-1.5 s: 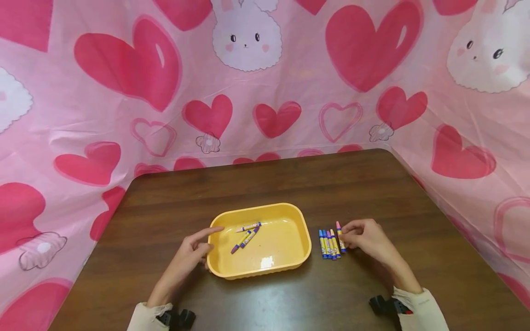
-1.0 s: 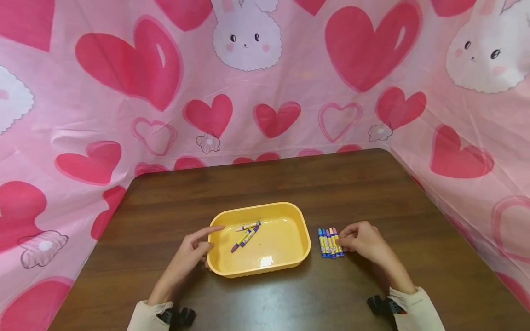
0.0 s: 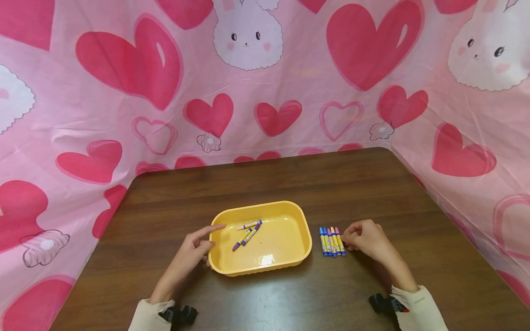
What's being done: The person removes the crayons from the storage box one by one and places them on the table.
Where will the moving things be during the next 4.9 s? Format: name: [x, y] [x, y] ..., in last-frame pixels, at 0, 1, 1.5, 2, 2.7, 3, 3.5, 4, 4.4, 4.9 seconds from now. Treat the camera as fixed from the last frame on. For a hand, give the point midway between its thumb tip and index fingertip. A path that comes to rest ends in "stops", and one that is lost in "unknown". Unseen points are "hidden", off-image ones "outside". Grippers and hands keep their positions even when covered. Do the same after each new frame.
dark violet crayon: [250, 234] [250, 234] [250, 234] [250, 234] [250, 234] [251, 237] [251, 239] [259, 233] [295, 219] [343, 233]
right hand: [345, 241] [347, 240] [343, 236] [303, 221] [255, 234] [258, 236] [257, 241] [263, 238] [300, 227] [342, 226]

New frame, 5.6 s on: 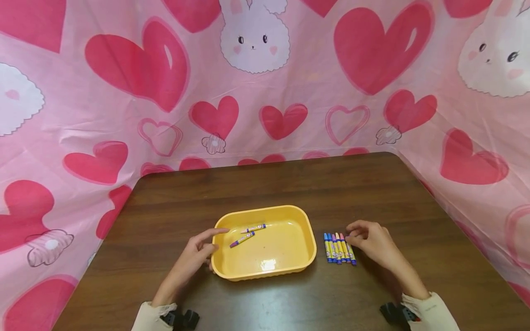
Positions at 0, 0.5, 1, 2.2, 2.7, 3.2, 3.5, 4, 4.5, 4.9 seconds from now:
magenta-purple crayon: [243, 239] [243, 239] [243, 239] [243, 239] [245, 246] [247, 250] [247, 250] [246, 250] [245, 249] [249, 246]
right hand: [348, 238] [349, 239] [350, 241] [252, 235] [248, 248] [253, 252] [253, 252] [253, 253] [253, 253] [257, 251]

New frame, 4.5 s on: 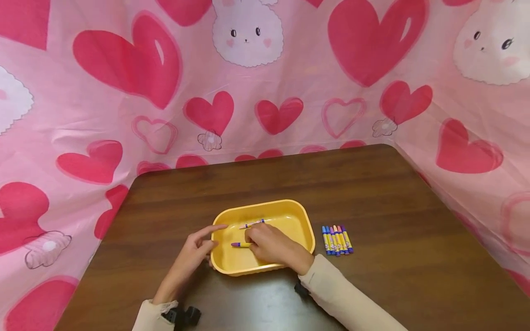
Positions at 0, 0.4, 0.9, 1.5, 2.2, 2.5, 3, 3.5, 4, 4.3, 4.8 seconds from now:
magenta-purple crayon: [244, 245] [248, 242] [271, 234] [300, 222] [347, 229] [351, 236] stops
right hand: [252, 248] [256, 246] [277, 239] [304, 230] [350, 236] [353, 242] [352, 242] [352, 242] [353, 241] [351, 236] [325, 223]

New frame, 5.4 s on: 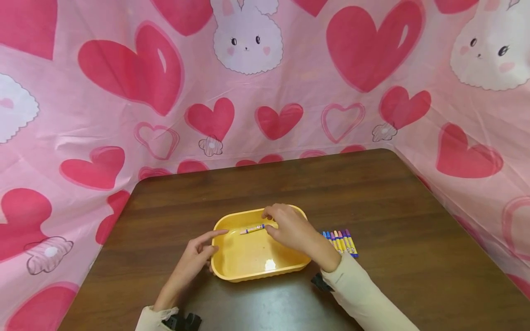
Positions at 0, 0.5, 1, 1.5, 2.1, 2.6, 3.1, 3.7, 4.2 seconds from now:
pale pink crayon: [253, 229] [252, 231] [259, 242] [260, 242] [261, 230] [283, 227] [304, 223] [327, 225] [348, 232]
right hand: [264, 225] [252, 241] [259, 245] [260, 245] [260, 235] [284, 231] [304, 229] [328, 227] [349, 233]

